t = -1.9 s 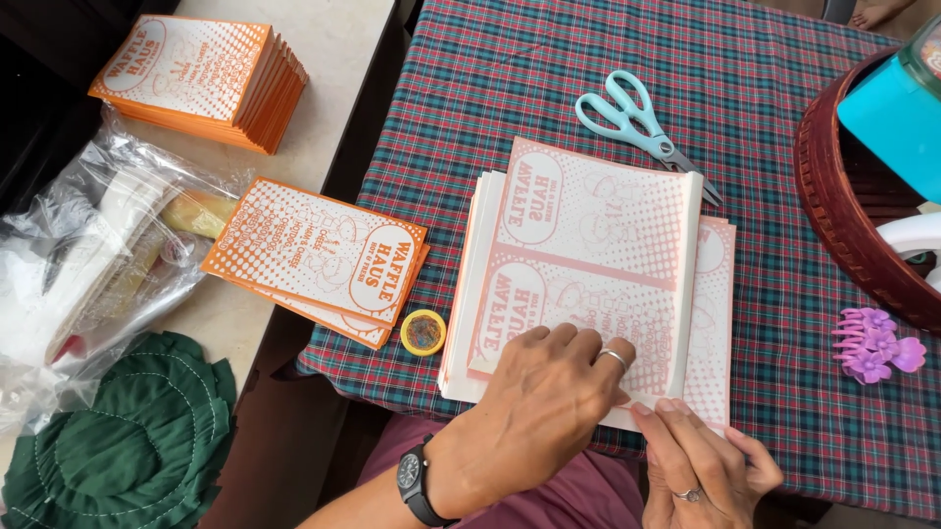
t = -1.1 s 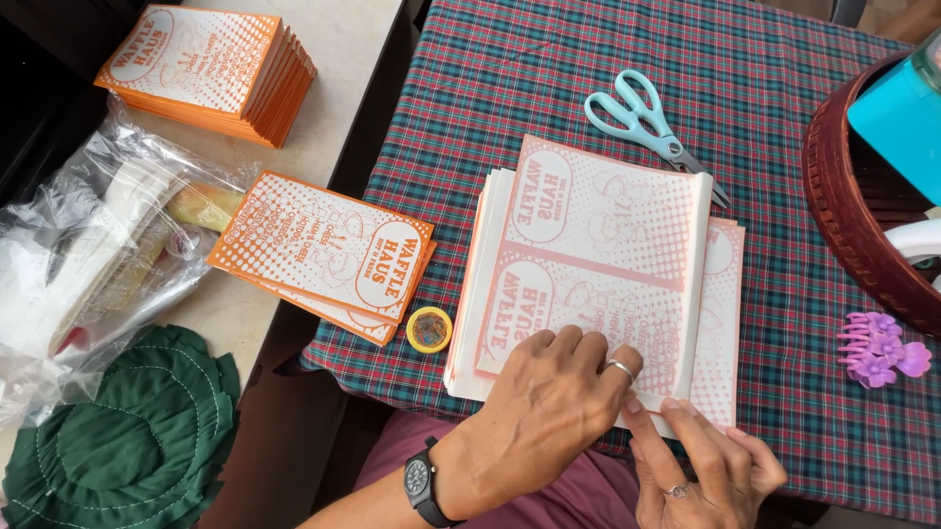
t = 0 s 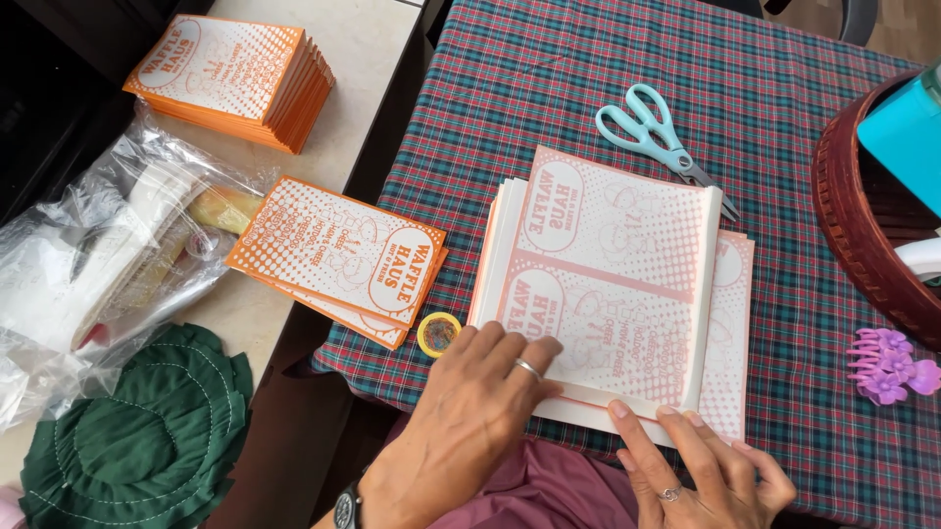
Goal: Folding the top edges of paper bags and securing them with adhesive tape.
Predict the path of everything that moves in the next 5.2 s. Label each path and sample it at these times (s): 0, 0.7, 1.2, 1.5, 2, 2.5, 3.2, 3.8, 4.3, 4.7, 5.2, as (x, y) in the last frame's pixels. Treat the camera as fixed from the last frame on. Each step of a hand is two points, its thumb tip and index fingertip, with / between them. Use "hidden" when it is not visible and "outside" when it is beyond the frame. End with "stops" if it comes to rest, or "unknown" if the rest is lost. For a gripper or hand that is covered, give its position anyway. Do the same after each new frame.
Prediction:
left hand: (563, 381)/(552, 348) (518, 367)/(510, 335) (515, 364)/(509, 336) (514, 362)/(508, 331) (511, 363)/(508, 335) (508, 378)/(535, 376) (530, 436)/(563, 398) (573, 373)/(542, 384) (492, 361)/(497, 338) (436, 340)/(452, 332) (443, 343)/(446, 320)

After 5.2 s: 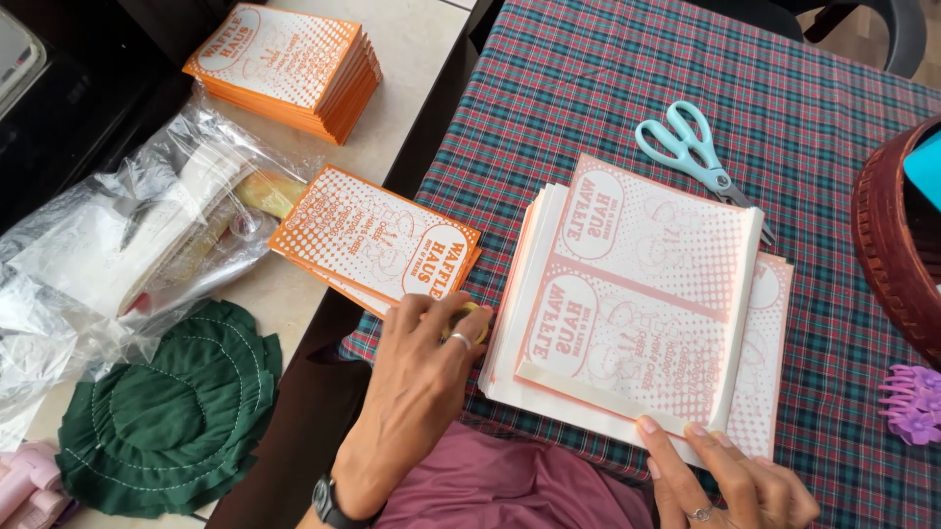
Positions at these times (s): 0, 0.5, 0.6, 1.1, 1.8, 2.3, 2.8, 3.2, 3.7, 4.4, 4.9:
small yellow tape roll: (466, 323) (571, 377) (533, 360) (529, 364) (468, 355) (515, 368) (591, 390) (563, 374) (679, 443) (819, 495) (845, 486)
left hand: (478, 337)/(483, 315) (558, 432)/(588, 386) (500, 405)/(543, 361) (528, 417)/(552, 370) (491, 380)/(501, 337) (521, 412)/(537, 361) (591, 440)/(605, 393) (563, 420)/(586, 375) (651, 468)/(646, 412) (640, 449)/(632, 410) (648, 461)/(617, 412)
right hand: (656, 440)/(649, 427) (673, 457)/(653, 433) (671, 451)/(651, 433) (681, 462)/(681, 446) (714, 489)/(712, 445) (716, 487)/(711, 452) (719, 488)/(709, 451) (699, 476)/(715, 442) (677, 473)/(686, 432) (765, 465)/(799, 463) (796, 458)/(816, 456)

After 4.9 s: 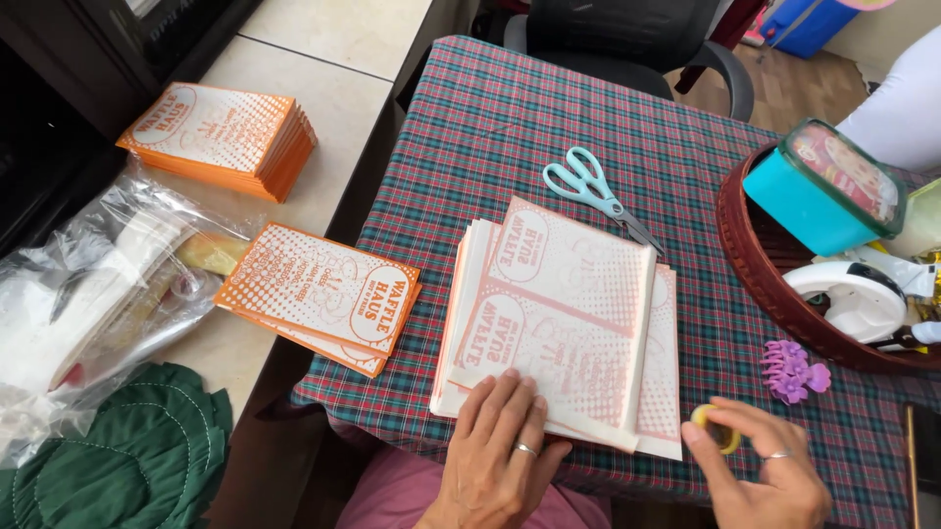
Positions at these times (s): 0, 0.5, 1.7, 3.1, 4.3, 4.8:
orange and white Waffle Haus paper bag: (559, 314) (554, 322) (526, 490) (531, 483) (527, 501) (539, 495)
left hand: (573, 443)/(543, 405) (618, 452)/(619, 449) (577, 467)/(576, 419) (526, 441)/(518, 437) (528, 458)/(519, 452) (532, 469)/(525, 465)
right hand: (691, 423)/(704, 418) (715, 421)/(732, 409) (601, 473)/(591, 456) (614, 506)/(597, 475) unknown

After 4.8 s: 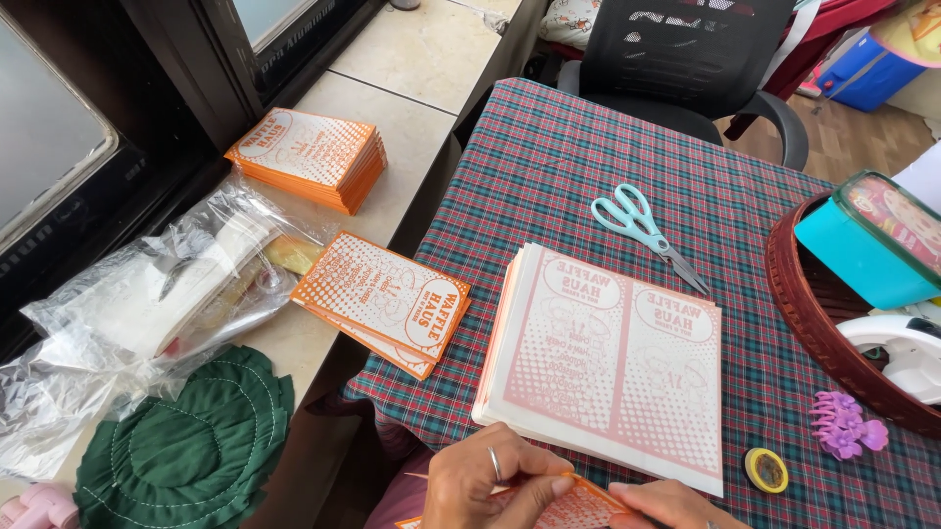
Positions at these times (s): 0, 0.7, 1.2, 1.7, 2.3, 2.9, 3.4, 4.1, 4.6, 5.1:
orange and white Waffle Haus paper bag: (573, 508) (610, 351) (598, 352) stops
left hand: (571, 477)/(564, 473) (584, 461)/(596, 444) (557, 436)/(563, 430) (568, 436)/(559, 440) (556, 421)/(557, 432) (572, 430)/(553, 441) (572, 431)/(558, 438) (575, 416)/(559, 428) (576, 422)/(575, 408) (579, 420)/(574, 410)
right hand: outside/(614, 491) (668, 435)/(670, 430) (638, 443)/(630, 427) (635, 446)/(629, 426) (637, 448)/(627, 428) (638, 449)/(629, 430) (640, 449)/(629, 430) (640, 445)/(629, 429) (641, 445)/(630, 429) (644, 444)/(633, 422)

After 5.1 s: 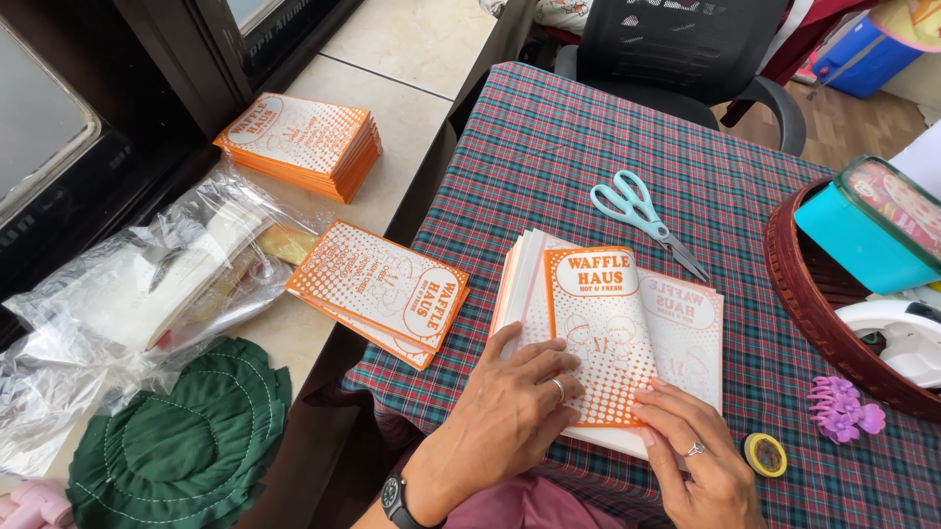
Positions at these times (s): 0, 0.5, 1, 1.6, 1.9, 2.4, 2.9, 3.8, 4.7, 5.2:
small yellow tape roll: (765, 454) (765, 454) (765, 454) (764, 449) (788, 444) (659, 399) (649, 386) (641, 284) (598, 392) (712, 415)
left hand: (580, 406)/(574, 396) (578, 409)/(572, 398) (576, 405)/(574, 395) (577, 400)/(574, 392) (577, 398)/(575, 389) (576, 400)/(574, 390) (570, 413)/(604, 410) (564, 412)/(595, 395) (564, 409)/(570, 345) (568, 411)/(575, 343)
right hand: (645, 429)/(634, 407) (647, 427)/(631, 410) (676, 433)/(675, 404) (739, 459)/(754, 437) (759, 443)/(779, 426) (639, 416)/(660, 385) (632, 412)/(644, 381) (626, 303)/(637, 278) (583, 407)/(593, 384) (684, 428)/(701, 405)

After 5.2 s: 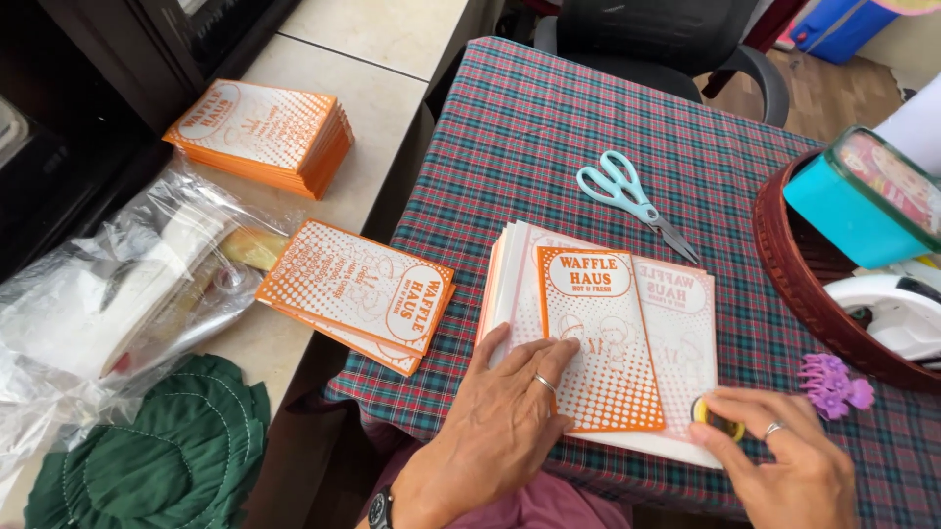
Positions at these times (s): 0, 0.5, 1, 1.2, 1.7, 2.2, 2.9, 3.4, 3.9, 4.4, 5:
orange and white Waffle Haus paper bag: (597, 339) (597, 342) (598, 338) (603, 342) (603, 344) (596, 339) (601, 344) (598, 343) (596, 368) (391, 257) (353, 286)
small yellow tape roll: (718, 419) (710, 427) (637, 300) (625, 265) (573, 273) (651, 430) (642, 303) (696, 442) (773, 427) stops
left hand: (567, 420)/(572, 349) (565, 420)/(572, 348) (567, 422)/(578, 356) (570, 423)/(576, 359) (571, 423)/(566, 365) (567, 419)/(562, 369) (569, 425)/(574, 358) (565, 424)/(574, 362) (579, 449)/(585, 430) (290, 276)/(314, 314) (384, 324)/(357, 289)
right hand: (686, 428)/(702, 403) (672, 421)/(694, 405) (614, 318)/(627, 294) (601, 284)/(614, 268) (555, 292)/(563, 276) (619, 431)/(637, 413) (617, 319)/(630, 303) (675, 445)/(683, 419) (744, 419)/(761, 404) (740, 411)/(760, 400) (753, 422)/(778, 397)

